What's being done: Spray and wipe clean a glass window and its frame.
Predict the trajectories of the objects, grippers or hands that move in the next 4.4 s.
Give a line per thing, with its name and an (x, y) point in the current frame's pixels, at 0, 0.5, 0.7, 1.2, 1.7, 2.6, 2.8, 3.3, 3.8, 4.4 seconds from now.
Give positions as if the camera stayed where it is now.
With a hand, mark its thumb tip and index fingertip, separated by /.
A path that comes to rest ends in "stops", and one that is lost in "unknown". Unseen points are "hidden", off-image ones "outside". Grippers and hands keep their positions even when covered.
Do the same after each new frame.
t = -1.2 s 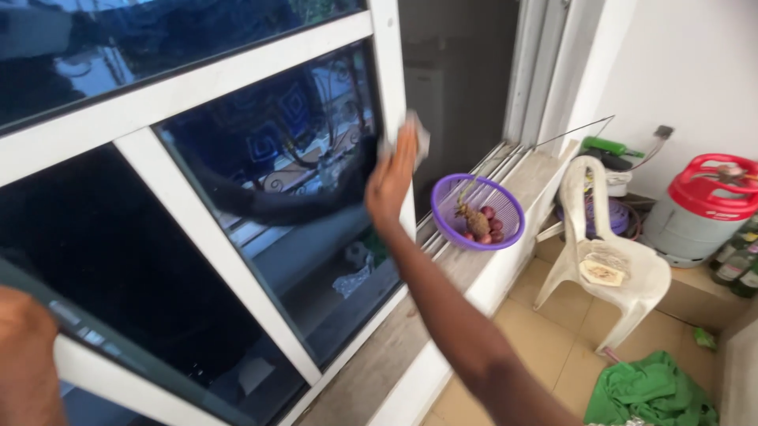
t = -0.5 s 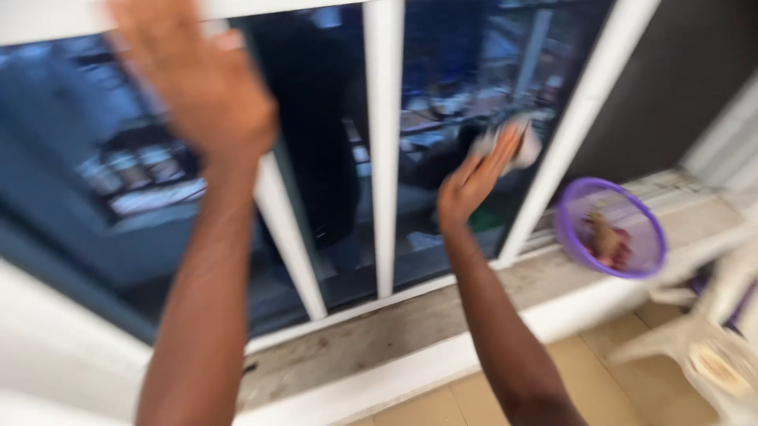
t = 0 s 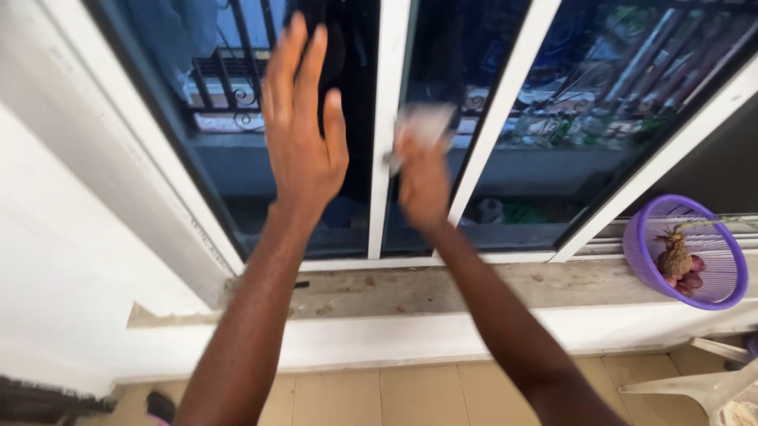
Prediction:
grey cleaning cloth: (424, 128) outside outside outside hidden outside outside outside outside hidden
left hand: (337, 92)/(324, 42) (330, 63)/outside outside outside outside outside outside outside outside unknown
right hand: (413, 158)/(407, 128) (592, 22)/outside outside outside outside outside outside outside outside unknown

